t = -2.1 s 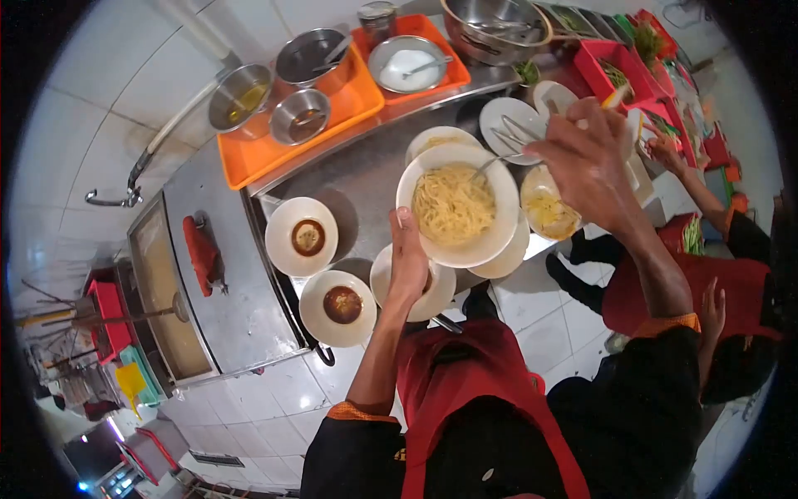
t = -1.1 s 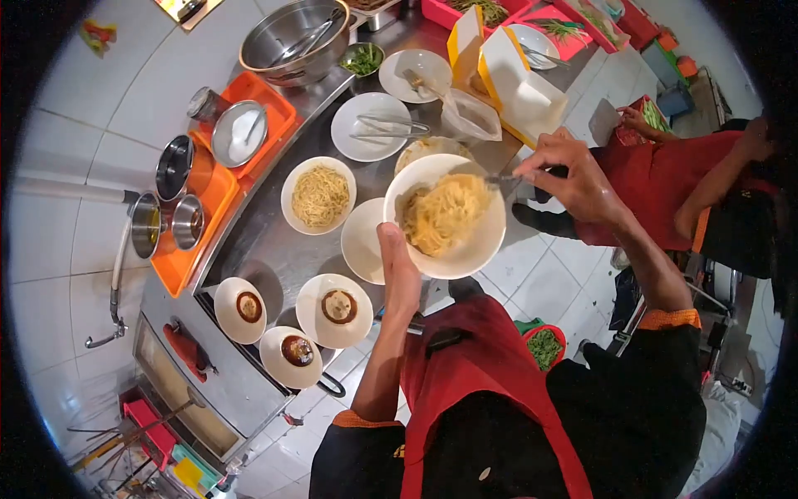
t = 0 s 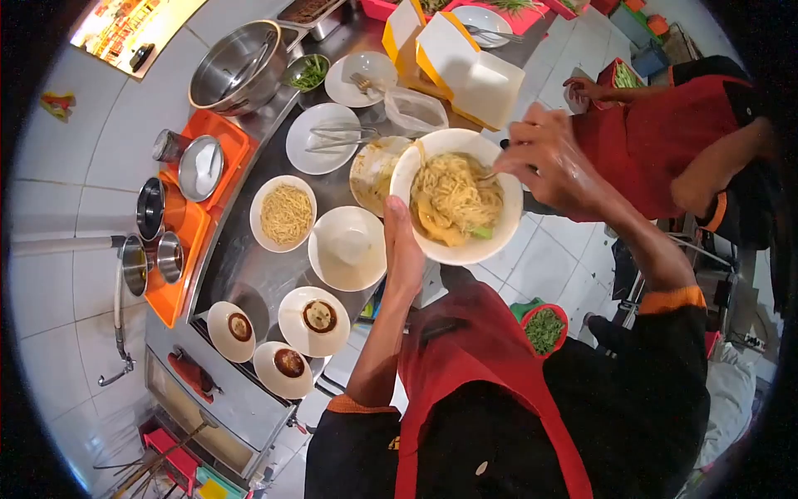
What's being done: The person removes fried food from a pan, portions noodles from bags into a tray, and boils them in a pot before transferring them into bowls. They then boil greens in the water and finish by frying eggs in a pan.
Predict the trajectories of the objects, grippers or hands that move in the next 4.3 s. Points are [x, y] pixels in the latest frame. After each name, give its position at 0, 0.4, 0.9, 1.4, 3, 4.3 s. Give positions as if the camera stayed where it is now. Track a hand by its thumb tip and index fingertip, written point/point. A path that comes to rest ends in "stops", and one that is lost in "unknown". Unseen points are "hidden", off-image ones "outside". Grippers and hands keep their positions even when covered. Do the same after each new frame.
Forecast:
white ceramic bowl: [455, 197] [456, 158] [456, 127] [477, 44] [413, 45] [242, 271]
portion of sauced yellow noodles: [455, 198] [458, 160] [448, 134] [470, 60] [483, 84] [483, 84]
metal fork: [491, 176] [493, 147] [494, 115] [504, 36] hidden hidden
left hand: [389, 195]/[406, 179] [392, 156]/[406, 144] [406, 137]/[417, 139] [476, 47]/[447, 45] [404, 57]/[366, 62] [284, 230]/[286, 226]
right hand: [518, 160]/[511, 158] [515, 111]/[503, 104] [524, 101]/[516, 98] [516, 37]/[513, 35] [520, 58]/[512, 51] [333, 164]/[319, 161]

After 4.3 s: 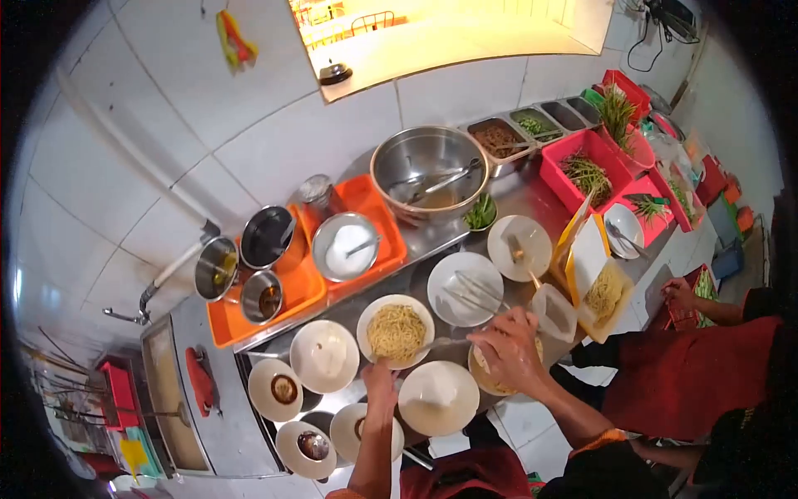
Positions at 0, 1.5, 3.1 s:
white ceramic bowl: [395, 332] [652, 192] [291, 470]
portion of pale yellow noodles: [395, 332] [634, 237] hidden
left hand: [388, 351]/[389, 345] [648, 194]/[647, 178] [317, 493]/[324, 486]
right hand: [484, 345]/[476, 338] [659, 246]/[659, 240] [436, 363]/[440, 345]

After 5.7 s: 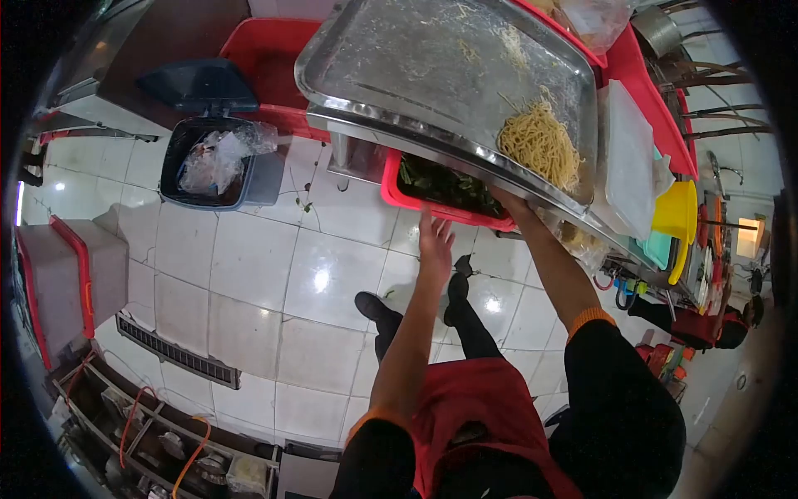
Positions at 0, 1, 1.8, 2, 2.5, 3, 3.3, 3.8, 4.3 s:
handful of leafy greens: hidden [523, 243] [742, 159] [703, 130] hidden hidden hidden [704, 138] [704, 138]
left hand: [426, 215]/[432, 211] [449, 226]/[472, 203] [742, 157]/[739, 152] [713, 143]/[708, 131] [708, 143]/[688, 122] [756, 228]/[746, 213] [746, 270]/[742, 257] [711, 245]/[709, 248] [707, 252]/[708, 245]
right hand: [497, 171]/[494, 160] [522, 264]/[526, 226] [723, 159]/[726, 153] [682, 141]/[686, 133] [675, 152]/[671, 133] [671, 151]/[666, 134] [665, 135]/[660, 118] [713, 110]/[714, 104] [727, 106]/[726, 102]

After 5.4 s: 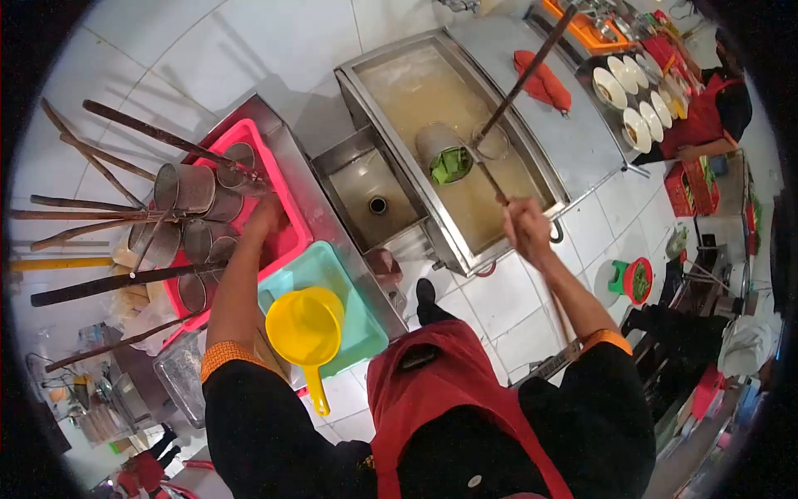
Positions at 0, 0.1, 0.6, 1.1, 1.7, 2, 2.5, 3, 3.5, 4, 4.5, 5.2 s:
handful of leafy greens: [450, 165] [451, 184] [479, 222] hidden hidden hidden hidden hidden hidden hidden hidden hidden
metal noodle strainer with long wooden handle: [444, 153] [447, 173] [481, 222] hidden hidden hidden hidden hidden hidden hidden hidden hidden
left hand: [287, 210]/[288, 201] [285, 207]/[285, 201] [445, 218]/[449, 213] [483, 274]/[486, 264] outside outside [433, 476]/[435, 473] outside/[438, 498] outside outside outside outside
right hand: [505, 213]/[505, 210] [500, 244]/[497, 242] [529, 179]/[534, 181] [533, 199]/[530, 187] [315, 494]/[314, 487] outside outside outside outside outside outside outside

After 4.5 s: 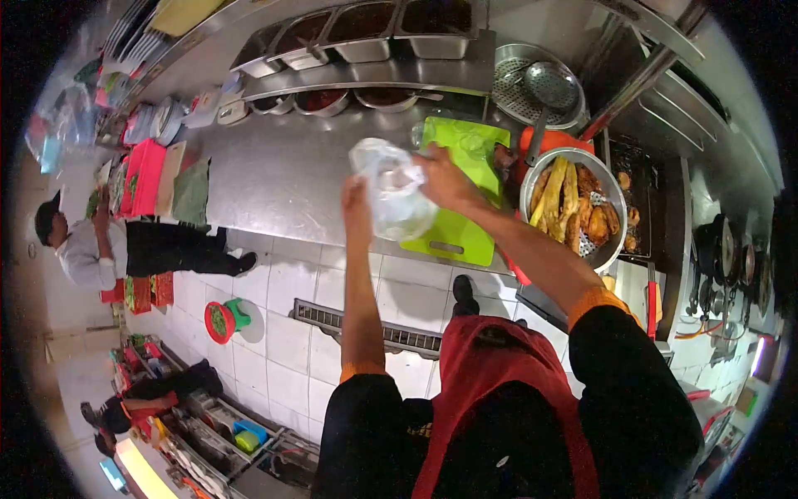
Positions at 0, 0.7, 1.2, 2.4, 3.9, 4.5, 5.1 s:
white plastic bag: [393, 190] [361, 184] [361, 184] [361, 184] hidden hidden hidden
black frying pan with steel handle: [723, 249] [723, 249] [723, 249] [723, 249] [754, 300] [749, 332] [750, 329]
long metal ladle: hidden hidden hidden hidden [773, 298] [769, 297] [770, 314]
left hand: [361, 182]/[361, 174] [366, 230]/[348, 221] [430, 260]/[415, 244] [708, 364]/[711, 355] [750, 360]/[747, 368] [743, 377]/[741, 380] [744, 371]/[742, 375]
right hand: [428, 183]/[414, 156] [645, 221]/[647, 218] [585, 285]/[586, 284] [698, 257]/[708, 241] [767, 325]/[766, 324] [767, 318]/[765, 319] unknown

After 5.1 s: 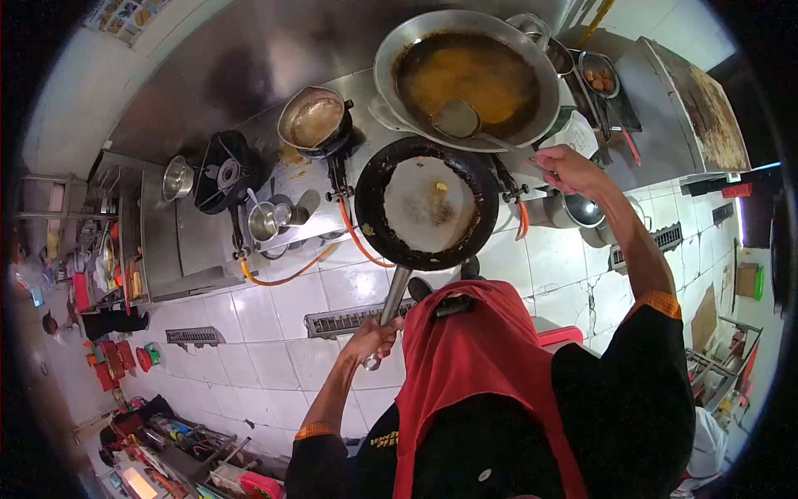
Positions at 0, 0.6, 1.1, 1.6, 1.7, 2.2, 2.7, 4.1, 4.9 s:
long metal ladle: [456, 120] [466, 92] [456, 122] [466, 100] [470, 103] [451, 133] [468, 97] [450, 132] [454, 128]
left hand: [402, 317]/[394, 328] [402, 317]/[390, 325] [404, 317]/[390, 329] [405, 320]/[390, 331] [406, 320]/[392, 333] [405, 321]/[392, 331] [400, 337]/[383, 347] stops
right hand: [539, 156]/[535, 166] [537, 153]/[534, 148] [540, 168]/[535, 178] [532, 151]/[533, 150] [529, 144]/[530, 144] [546, 180]/[540, 182] [531, 141]/[531, 140] [544, 170]/[539, 179] [543, 172]/[537, 178]

